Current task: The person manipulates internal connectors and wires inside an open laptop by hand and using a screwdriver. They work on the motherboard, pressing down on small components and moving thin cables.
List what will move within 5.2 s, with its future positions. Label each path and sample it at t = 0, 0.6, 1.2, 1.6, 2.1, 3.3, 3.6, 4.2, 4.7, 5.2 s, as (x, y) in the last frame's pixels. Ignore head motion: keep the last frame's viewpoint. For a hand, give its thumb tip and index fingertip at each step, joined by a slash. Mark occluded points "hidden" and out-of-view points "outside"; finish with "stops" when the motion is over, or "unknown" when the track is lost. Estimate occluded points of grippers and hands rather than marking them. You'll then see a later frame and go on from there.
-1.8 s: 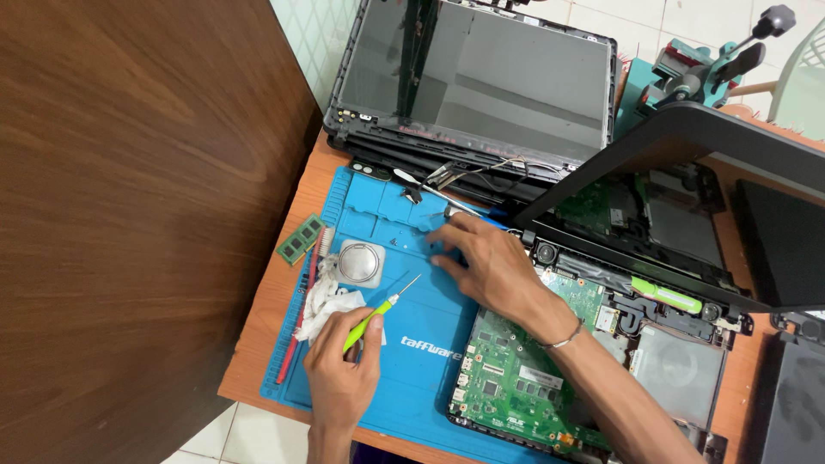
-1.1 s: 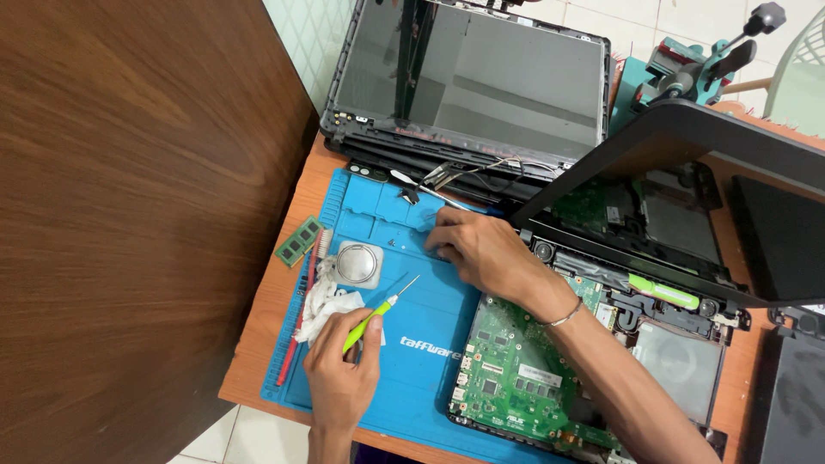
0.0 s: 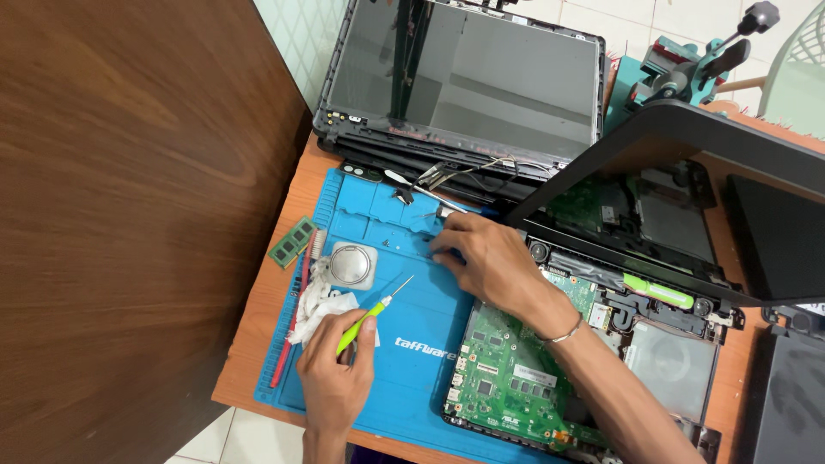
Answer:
lime green precision screwdriver: (373, 312) (374, 312) (374, 313) (373, 312) (373, 311) (357, 320) (354, 331) (364, 336) (412, 341) (458, 339)
tiny screw: hidden hidden hidden hidden hidden hidden hidden hidden (468, 313) (512, 318)
left hand: (371, 321)/(365, 313) (371, 321)/(366, 313) (372, 321)/(367, 315) (370, 322)/(365, 314) (370, 321)/(364, 315) (357, 330)/(348, 321) (354, 339)/(346, 332) (364, 346)/(359, 337) (405, 349)/(397, 342) (452, 345)/(442, 339)
right hand: (445, 263)/(437, 250) (429, 254)/(438, 248) (434, 256)/(417, 247) (435, 253)/(411, 240) (448, 261)/(437, 251) (443, 296)/(435, 282) (421, 295)/(409, 282) (427, 310)/(414, 288) (469, 322)/(464, 308) (516, 327)/(509, 313)

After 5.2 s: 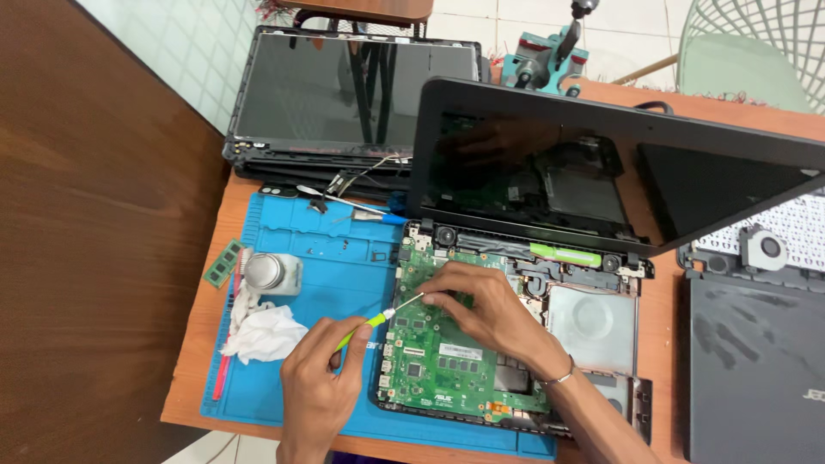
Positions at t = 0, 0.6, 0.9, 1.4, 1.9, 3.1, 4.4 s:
lime green precision screwdriver: (374, 322) (421, 323) (445, 321) (471, 306) (495, 300) hidden hidden
tiny screw: (423, 294) (467, 308) (490, 312) hidden hidden hidden hidden
left hand: (367, 328)/(361, 325) (410, 333)/(406, 319) (433, 330)/(431, 316) (465, 317)/(460, 303) (491, 310)/(484, 302) (522, 313)/(506, 295) (501, 308)/(498, 300)
right hand: (427, 302)/(420, 291) (469, 316)/(460, 304) (493, 320)/(481, 306) (541, 320)/(533, 296) (559, 324)/(528, 294) (566, 330)/(528, 296) (568, 332)/(534, 301)

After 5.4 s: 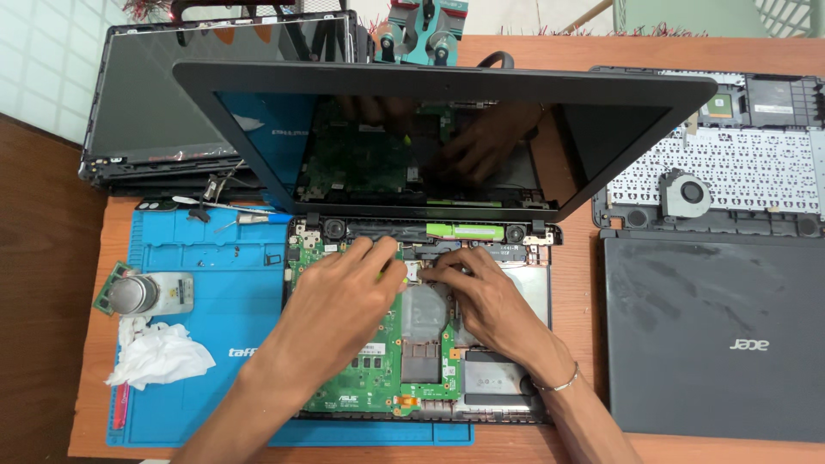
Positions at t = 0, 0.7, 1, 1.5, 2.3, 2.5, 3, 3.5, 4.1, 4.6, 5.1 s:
lime green precision screwdriver: (391, 262) (344, 297) (282, 323) (214, 335) (172, 330) (172, 331) (168, 332) (167, 334) (169, 334) stops
tiny screw: hidden hidden (343, 311) (268, 312) hidden hidden hidden hidden hidden hidden hidden
left hand: (389, 291)/(387, 282) (342, 305)/(331, 299) (276, 329)/(268, 322) (204, 343)/(199, 340) (161, 338)/(156, 336) stops
right hand: (470, 302)/(426, 275) (415, 312)/(409, 287) (350, 324)/(347, 308) (272, 319)/(274, 307) (243, 261)/(239, 253) (236, 263)/(227, 252) (226, 264)/(211, 253) (227, 270)/(213, 258) (240, 261)/(232, 250) (262, 253)/(253, 241) (256, 257)/(247, 249)

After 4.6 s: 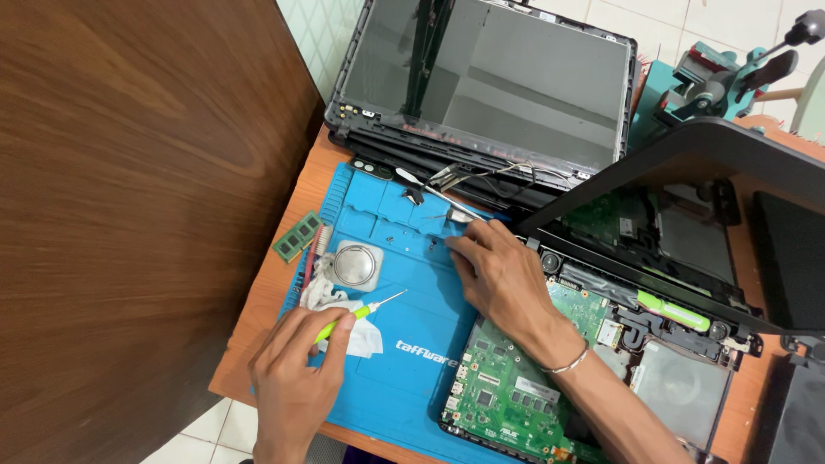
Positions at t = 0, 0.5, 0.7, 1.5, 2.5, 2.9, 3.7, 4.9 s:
lime green precision screwdriver: (361, 312) (361, 312) (363, 312) (361, 314) (451, 354) (518, 384) (602, 405) (610, 359)
tiny screw: hidden hidden hidden hidden (512, 338) (574, 379) (643, 402) hidden
left hand: (346, 320)/(343, 314) (349, 320)/(343, 313) (350, 318)/(345, 311) (348, 321)/(343, 314) (438, 353)/(431, 345) (501, 381)/(501, 372) (588, 403)/(586, 393) (602, 367)/(598, 355)
right hand: (458, 260)/(453, 245) (449, 261)/(442, 249) (446, 258)/(437, 245) (439, 260)/(439, 249) (512, 352)/(525, 337) (566, 387)/(585, 374) (639, 409)/(661, 400) (635, 377)/(639, 343)

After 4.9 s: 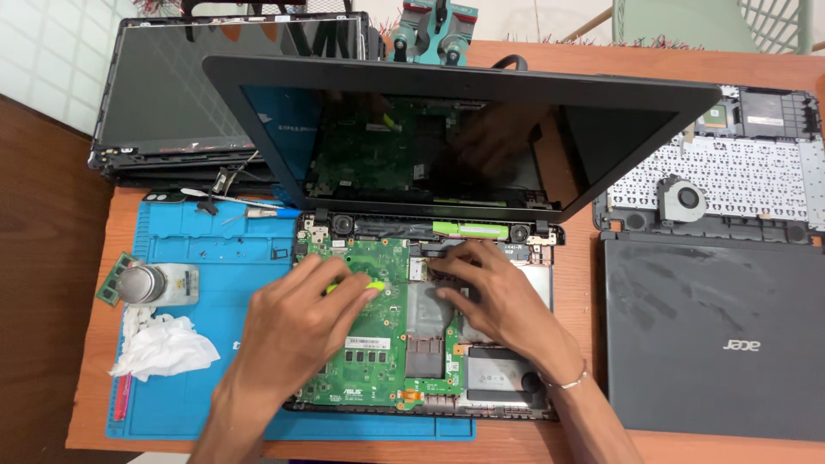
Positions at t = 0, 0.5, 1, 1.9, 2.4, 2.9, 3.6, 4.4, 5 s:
lime green precision screwdriver: (374, 286) (393, 276) (390, 277) hidden hidden hidden hidden hidden hidden
left hand: (368, 296)/(360, 287) (396, 288)/(379, 285) (400, 288)/(384, 286) (394, 291)/(404, 275) (412, 296)/(416, 283) (386, 292)/(387, 278) (411, 295)/(420, 282) (427, 288)/(398, 279) (380, 297)/(411, 267)

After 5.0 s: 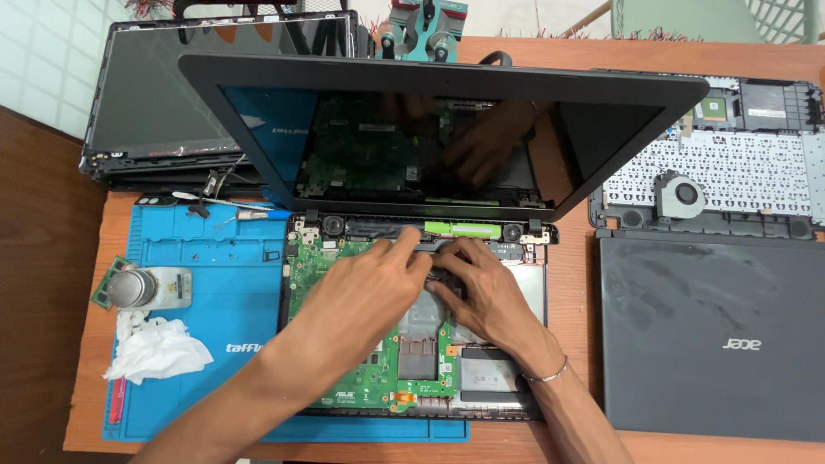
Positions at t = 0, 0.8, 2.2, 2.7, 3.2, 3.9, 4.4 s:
lime green precision screwdriver: hidden (379, 280) (335, 299) (338, 297) (340, 296) (341, 288) (359, 299)
left hand: (373, 297)/(403, 266) (349, 294)/(361, 283) (328, 308)/(320, 298) (329, 307)/(322, 297) (331, 306)/(326, 292) (332, 299)/(327, 283) (349, 303)/(347, 291)

